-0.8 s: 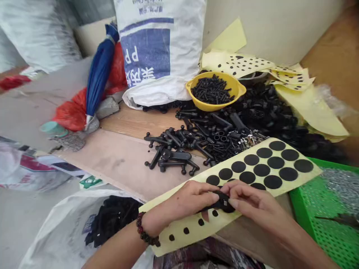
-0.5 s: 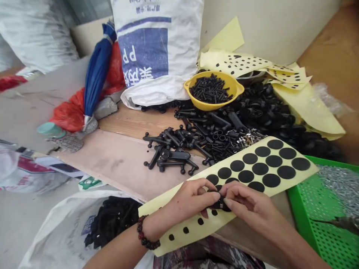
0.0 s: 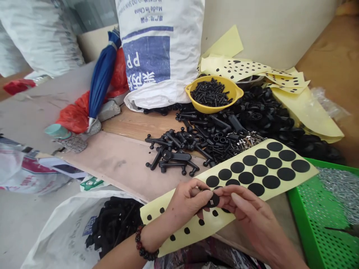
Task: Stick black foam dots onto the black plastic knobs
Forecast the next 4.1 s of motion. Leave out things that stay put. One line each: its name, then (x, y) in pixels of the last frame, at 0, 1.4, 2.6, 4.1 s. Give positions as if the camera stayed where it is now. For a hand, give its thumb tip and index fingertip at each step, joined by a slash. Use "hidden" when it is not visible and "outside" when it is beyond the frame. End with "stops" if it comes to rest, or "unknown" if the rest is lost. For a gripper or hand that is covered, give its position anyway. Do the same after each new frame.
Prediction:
black plastic crank knob: (178, 157) (178, 157) (186, 175) (212, 198)
black foam dot: hidden (237, 200) (226, 205) (219, 199)
left hand: (214, 192)/(209, 194) (227, 227)/(223, 216) (181, 167)/(175, 159) (203, 204)/(220, 196)
right hand: (233, 193)/(223, 192) (235, 210)/(231, 203) (230, 199)/(231, 210) (226, 197)/(233, 209)

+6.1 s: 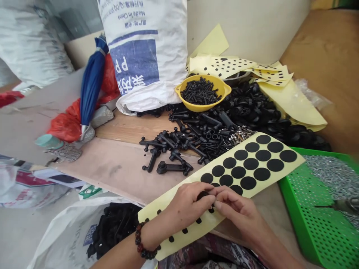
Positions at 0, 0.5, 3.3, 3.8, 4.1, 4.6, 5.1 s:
black plastic crank knob: (205, 198) (195, 206) hidden hidden hidden hidden hidden
black plastic crank knob: (171, 167) (171, 167) (181, 177) (188, 202) (193, 214) (200, 193) (202, 195)
black foam dot: hidden hidden (204, 209) (196, 207) (206, 203) (221, 196) (211, 196)
left hand: (213, 198)/(218, 193) (211, 199)/(206, 201) (180, 176)/(179, 180) (182, 197)/(196, 180) (187, 202)/(189, 203) (192, 197)/(200, 195) (197, 198)/(207, 190)
right hand: (215, 201)/(219, 210) (222, 198)/(210, 201) (211, 202)/(216, 214) (202, 201)/(209, 210) unknown

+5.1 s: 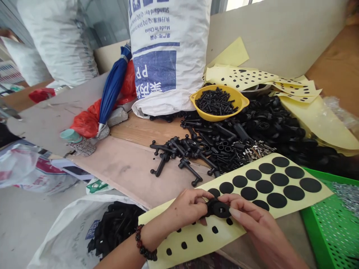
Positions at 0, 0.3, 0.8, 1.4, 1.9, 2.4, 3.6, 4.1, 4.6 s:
yellow sheet of black foam dots: (238, 205) (238, 205) (238, 205) (238, 205) (238, 205) (238, 205) (225, 218) (226, 216) (226, 214)
black plastic crank knob: (211, 208) (209, 210) (209, 211) (209, 211) (212, 208) (213, 210) (129, 242) hidden hidden
black foam dot: (213, 194) (213, 194) (213, 194) (213, 194) (213, 194) (213, 194) (213, 194) (213, 199) (214, 204)
left hand: (205, 210)/(216, 202) (208, 205)/(218, 200) (208, 204)/(219, 202) (210, 205)/(220, 203) (215, 209)/(216, 201) (221, 208)/(220, 211) (135, 240)/(144, 230) unknown
right hand: (230, 208)/(234, 221) (229, 208)/(235, 221) (229, 208)/(236, 220) (227, 209)/(233, 220) (227, 207)/(231, 218) (226, 212)/(229, 223) (224, 216)/(221, 206) unknown

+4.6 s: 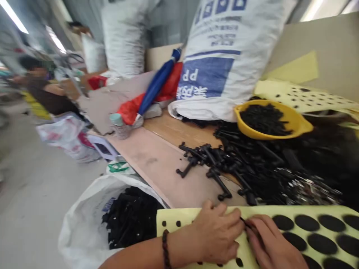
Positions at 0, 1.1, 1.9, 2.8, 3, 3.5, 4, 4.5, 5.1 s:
yellow sheet of black foam dots: (264, 241) (275, 242) (285, 243) stops
black plastic crank knob: (219, 182) (219, 182) (213, 182) (243, 224) (243, 224) (241, 226) (243, 227) (241, 224) (205, 228)
black foam dot: (246, 223) (246, 220) (260, 234) (260, 230) (260, 229) (258, 230) (257, 232) (253, 231) (215, 231)
left hand: (243, 245)/(240, 229) (238, 238)/(239, 227) (206, 187)/(214, 174) (247, 215)/(261, 228) (248, 216)/(261, 228) (250, 219)/(260, 232) (250, 223)/(257, 233) (253, 225)/(248, 226) (213, 240)/(220, 226)
right hand: (255, 234)/(248, 227) (255, 227)/(254, 235) (272, 238)/(273, 250) (273, 235)/(275, 249) (270, 234)/(273, 249) (265, 234)/(271, 250) (265, 234)/(271, 249) (262, 232)/(262, 243) (223, 238)/(211, 215)

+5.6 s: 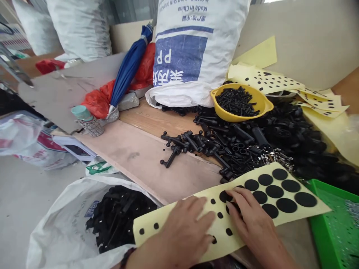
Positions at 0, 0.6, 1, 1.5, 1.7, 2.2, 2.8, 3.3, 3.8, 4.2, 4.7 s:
black plastic crank knob: hidden hidden hidden hidden (171, 147) (197, 175) (217, 197) (217, 199) (218, 200) (221, 201) (222, 201)
black foam dot: (225, 197) (224, 195) (223, 196) (223, 208) (223, 206) (225, 200) (227, 200) (227, 202) (225, 202) (226, 204) (225, 205)
left hand: (205, 231)/(208, 215) (225, 224)/(221, 203) (225, 222)/(220, 203) (189, 183)/(190, 174) (174, 159)/(175, 149) (200, 183)/(201, 171) (217, 195)/(227, 193) (218, 195)/(228, 195) (219, 196)/(227, 196) (228, 197)/(227, 197) (229, 200)/(226, 201)
right hand: (234, 201)/(228, 194) (230, 198)/(225, 196) (230, 194)/(228, 200) (227, 207)/(229, 215) unknown

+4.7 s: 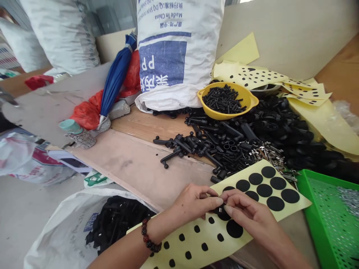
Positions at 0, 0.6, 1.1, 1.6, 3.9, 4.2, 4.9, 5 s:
yellow sheet of black foam dots: (224, 211) (224, 211) (226, 219) (222, 218) (232, 205) stops
black plastic crank knob: (215, 204) (211, 213) hidden hidden hidden hidden hidden hidden
black plastic crank knob: hidden hidden hidden hidden (198, 148) (208, 175) (230, 209) (230, 209)
black foam dot: (220, 207) (216, 216) hidden hidden hidden hidden hidden hidden
black foam dot: hidden hidden (225, 219) (223, 216) hidden (246, 208) (241, 213) (241, 212)
left hand: (221, 202)/(220, 203) (215, 213)/(220, 207) (132, 220)/(139, 211) (223, 228)/(220, 221) (199, 149)/(198, 138) (219, 175)/(218, 161) (226, 210)/(241, 208) (226, 209)/(240, 208)
right hand: (222, 207)/(231, 215) (225, 208)/(214, 199) (238, 222)/(232, 215) (234, 216)/(229, 216) unknown

